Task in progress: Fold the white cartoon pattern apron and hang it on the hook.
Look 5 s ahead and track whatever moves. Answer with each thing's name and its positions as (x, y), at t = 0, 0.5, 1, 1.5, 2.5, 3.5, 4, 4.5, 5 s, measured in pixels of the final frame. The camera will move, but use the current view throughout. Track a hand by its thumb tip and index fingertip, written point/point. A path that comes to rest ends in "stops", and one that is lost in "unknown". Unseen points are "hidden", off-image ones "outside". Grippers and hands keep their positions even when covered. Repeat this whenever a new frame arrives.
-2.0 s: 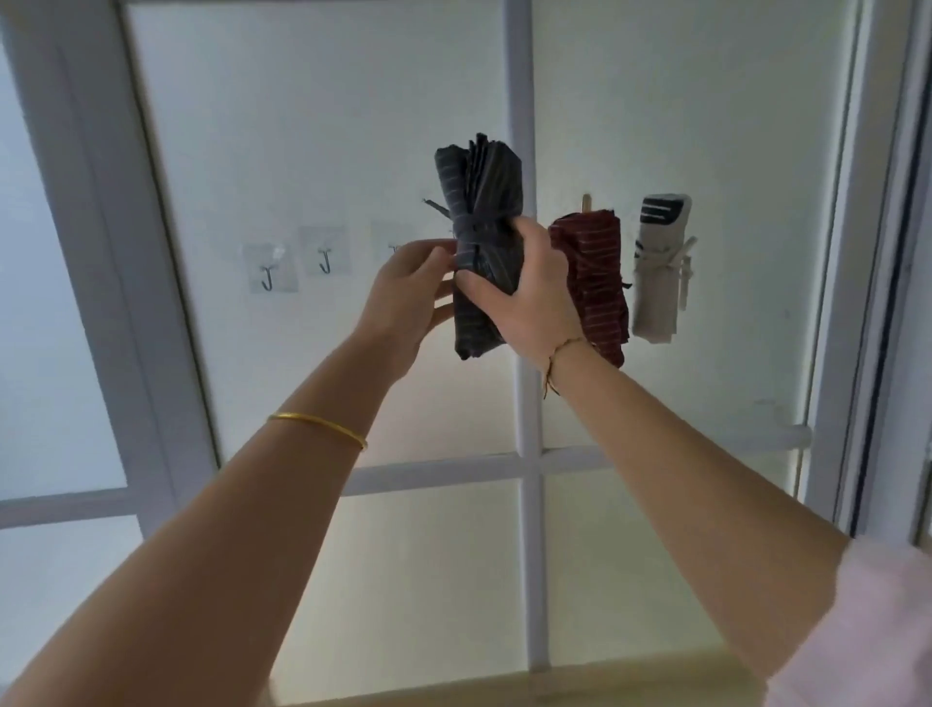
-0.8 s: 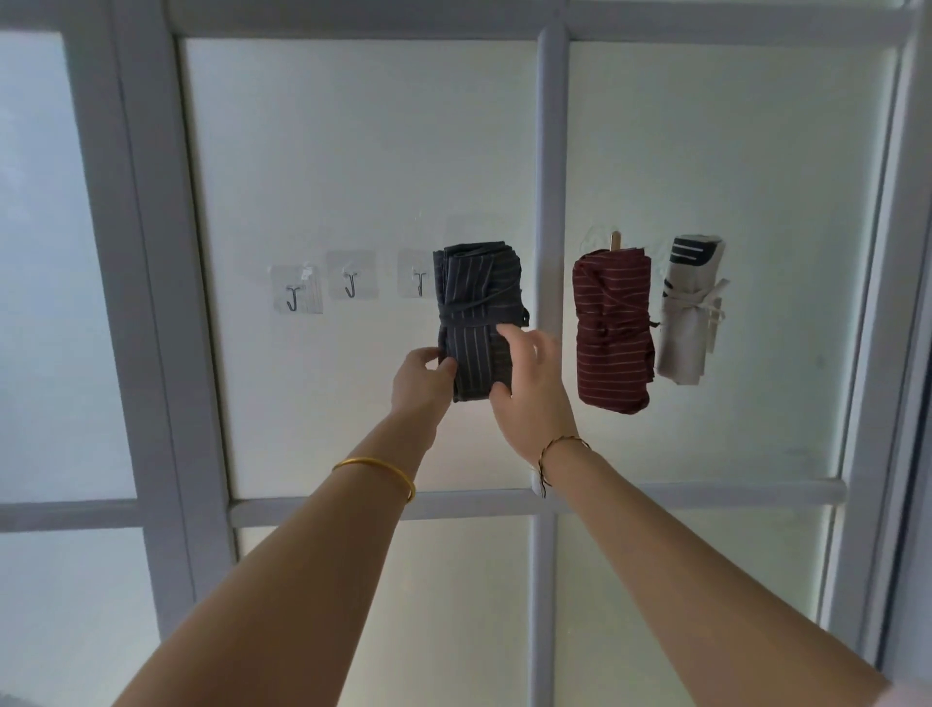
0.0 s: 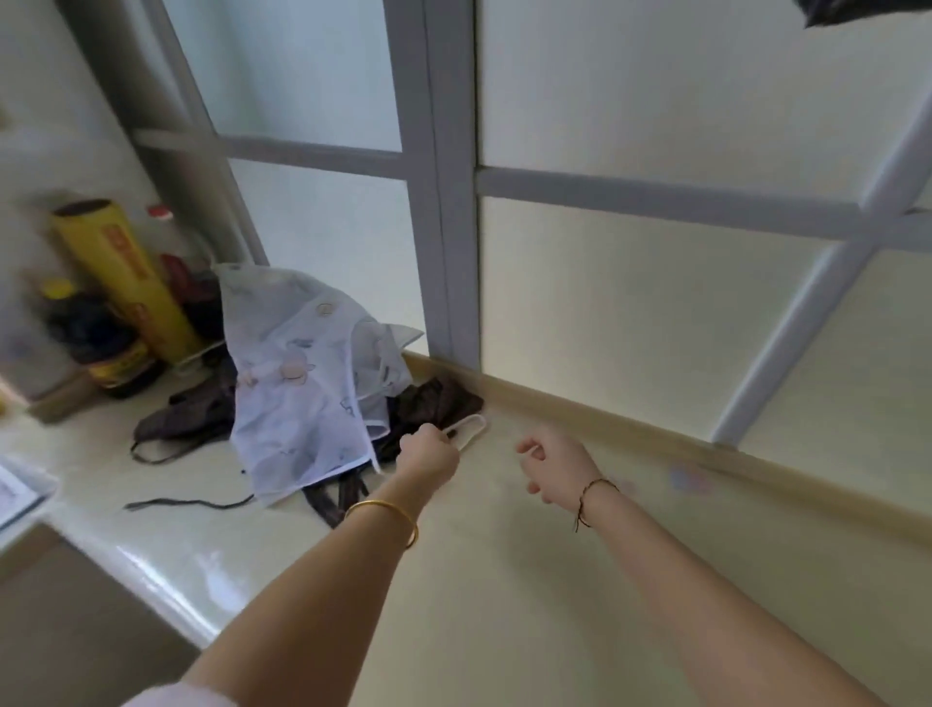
white cartoon pattern apron: (303, 379) (269, 351) (261, 354) (366, 507) (318, 530) (374, 652) outside outside outside
left hand: (443, 453)/(443, 446) (323, 379)/(354, 360) (378, 368)/(382, 366) (429, 465)/(443, 431) (269, 467)/(247, 478) outside/(304, 671) outside outside outside
right hand: (530, 457)/(515, 451) (385, 435)/(384, 425) (362, 432)/(376, 419) (577, 484)/(575, 476) (381, 455)/(391, 454) outside outside outside outside

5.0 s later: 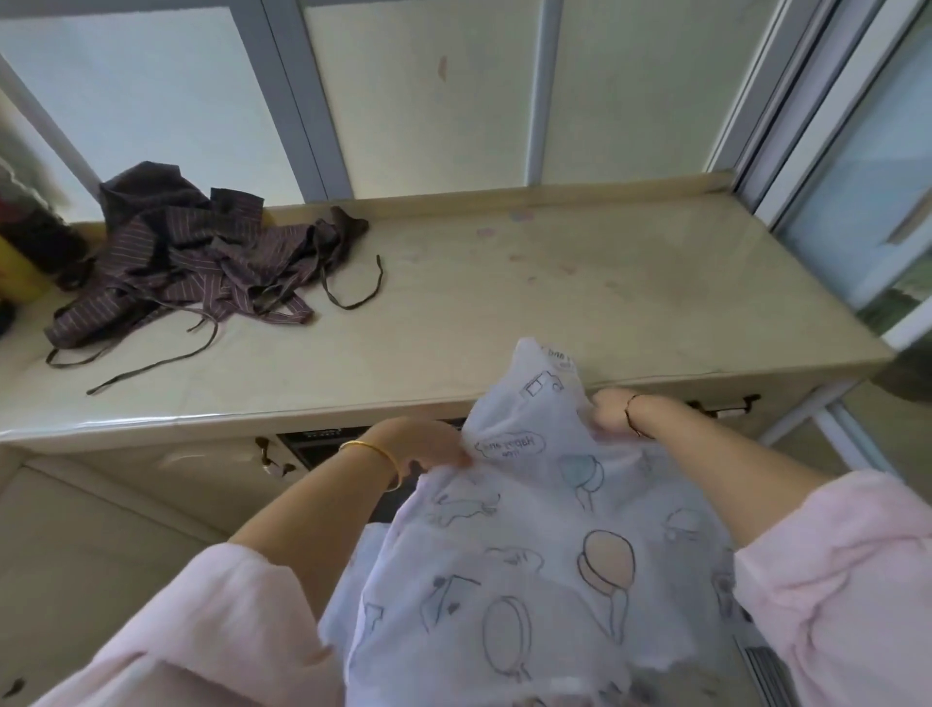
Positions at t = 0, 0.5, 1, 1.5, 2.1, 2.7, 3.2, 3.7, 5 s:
white cartoon pattern apron: (532, 547) (483, 428) (474, 494) (424, 449) (519, 270) (503, 314) (489, 318) (515, 253) (541, 282)
left hand: (472, 475)/(466, 471) (393, 349)/(404, 343) (382, 439)/(372, 432) (289, 369)/(262, 348) (526, 164)/(548, 118) (470, 256)/(478, 240) (404, 245)/(396, 200) (450, 144)/(449, 130) (541, 389)/(535, 371)
right hand: (589, 421)/(595, 431) (633, 345)/(615, 339) (605, 457)/(600, 469) (532, 334)/(543, 332) (674, 240)/(685, 243) (540, 272)/(534, 262) (514, 213)/(491, 184) (584, 163)/(580, 149) (598, 371)/(593, 374)

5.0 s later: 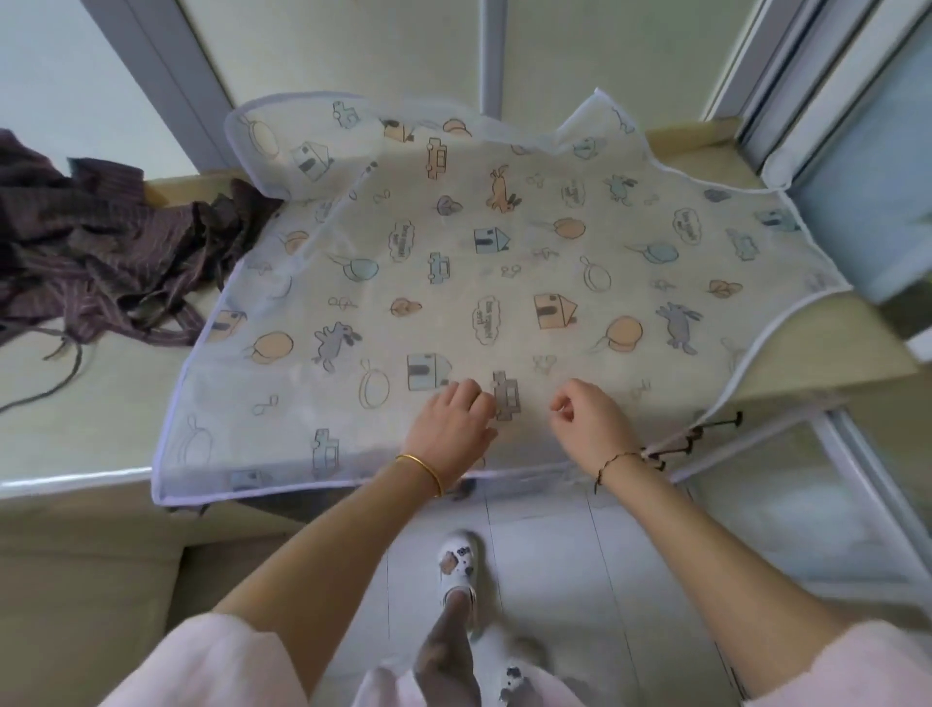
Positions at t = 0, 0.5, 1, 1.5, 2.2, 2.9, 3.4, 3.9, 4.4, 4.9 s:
white cartoon pattern apron: (488, 292) (491, 305) (488, 307) (504, 308) (468, 246) (452, 288) (444, 288) (451, 286) (449, 293) (436, 282)
left hand: (490, 430)/(483, 406) (458, 486)/(486, 470) (471, 423)/(473, 430) (333, 472)/(332, 452) (307, 158)/(309, 163) (368, 212)/(357, 196) (346, 214)/(343, 200) (344, 200)/(334, 200) (327, 210)/(311, 219) (370, 200)/(374, 194)
right hand: (560, 408)/(553, 411) (550, 485)/(554, 468) (516, 500)/(537, 419) (609, 439)/(608, 429) (553, 136)/(548, 148) (430, 203)/(421, 193) (409, 216)/(409, 199) (421, 204)/(423, 199) (414, 214)/(422, 212) (430, 187)/(426, 181)

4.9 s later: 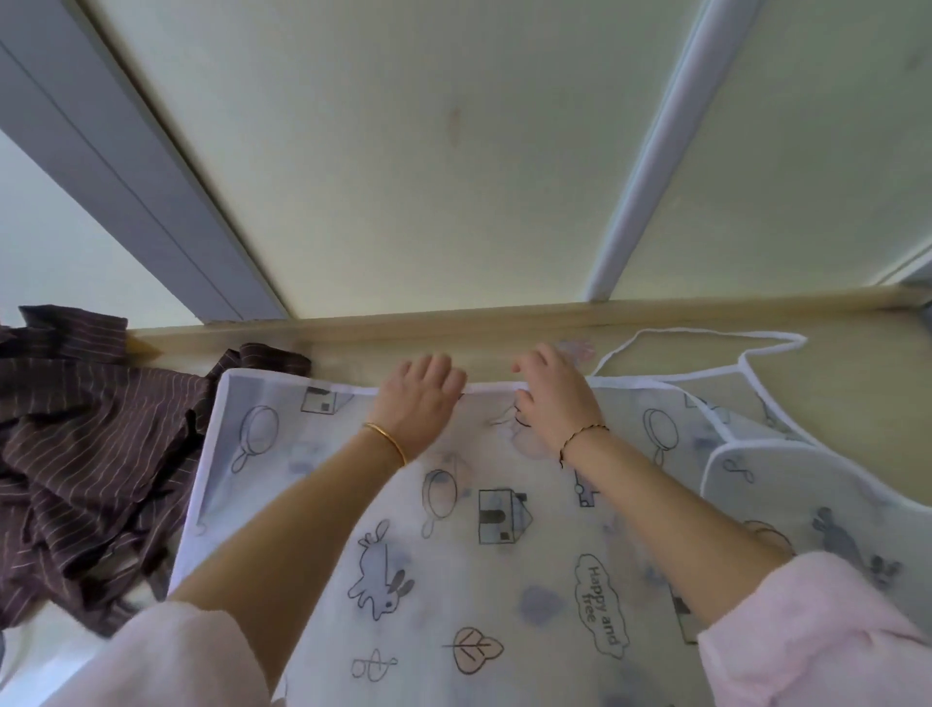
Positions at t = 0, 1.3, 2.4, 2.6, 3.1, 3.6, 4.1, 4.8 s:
white cartoon pattern apron: (532, 539) (645, 563) (602, 536) (593, 524) (690, 621) (677, 616) (738, 664) (694, 610)
left hand: (438, 390)/(443, 382) (714, 395)/(713, 378) (630, 383)/(638, 356) (762, 436)/(762, 423) (909, 577)/(862, 524) (928, 673)/(875, 591) outside/(807, 611) outside/(925, 535)
right hand: (524, 381)/(517, 367) (771, 467)/(760, 420) (749, 424)/(749, 409) (842, 459)/(831, 430) outside outside outside outside

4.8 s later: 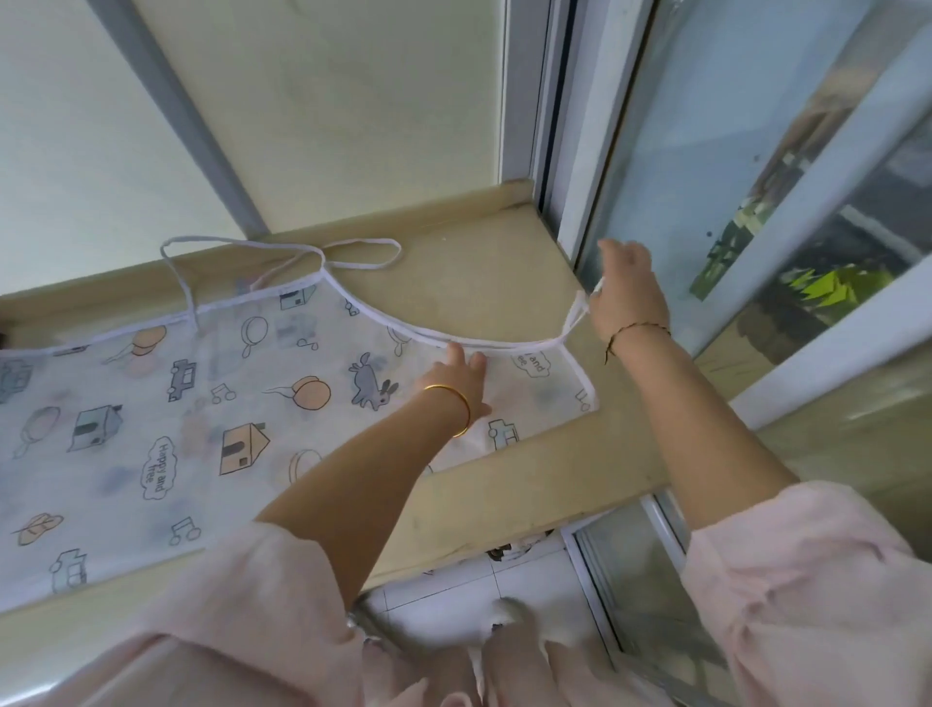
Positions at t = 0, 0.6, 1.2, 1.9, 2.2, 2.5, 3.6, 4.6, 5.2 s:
white cartoon pattern apron: (204, 423) (212, 416) (204, 404) (217, 406) (210, 409) (210, 416) (204, 419) (213, 412) (224, 410)
left hand: (484, 399)/(473, 355) (424, 338)/(427, 328) (406, 325)/(424, 316) (464, 365)/(438, 331) (460, 368)/(438, 332) (390, 344)/(394, 320) (355, 379)/(351, 355) (489, 385)/(518, 345) (499, 387)/(535, 335)
right hand: (611, 289)/(605, 255) (492, 358)/(498, 347) (499, 343)/(504, 343) (498, 386)/(509, 370) (496, 381)/(500, 361) (424, 343)/(407, 321) (398, 363)/(400, 348) (594, 376)/(608, 346) (644, 294)/(638, 292)

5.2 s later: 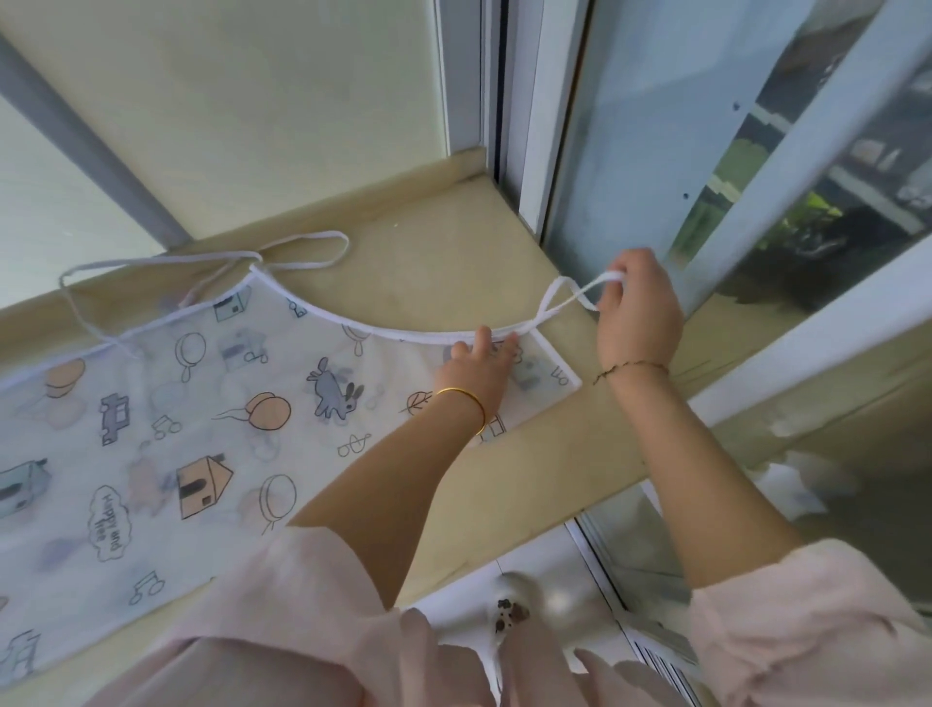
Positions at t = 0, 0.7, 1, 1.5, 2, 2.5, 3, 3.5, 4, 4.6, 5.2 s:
white cartoon pattern apron: (163, 466) (146, 467) (140, 468) (142, 469) (148, 469) (151, 469) (153, 464) (155, 453) (152, 456) (175, 473) (177, 467)
left hand: (476, 385)/(509, 324) (471, 347)/(477, 321) (433, 334)/(437, 317) (448, 387)/(436, 377) (442, 398)/(440, 401) (381, 364)/(372, 362) (398, 334)/(407, 330) (391, 320)/(406, 318) (332, 335)/(341, 321) (142, 368)/(167, 346) (112, 343)/(117, 331)
right hand: (622, 272)/(616, 269) (482, 252)/(471, 248) (449, 314)/(442, 282) (511, 359)/(505, 339) (524, 372)/(521, 349) (522, 329)/(517, 338) (524, 304)/(519, 313) (507, 315)/(502, 330) (428, 348)/(425, 344) (198, 340)/(191, 313) (204, 321)/(204, 289)

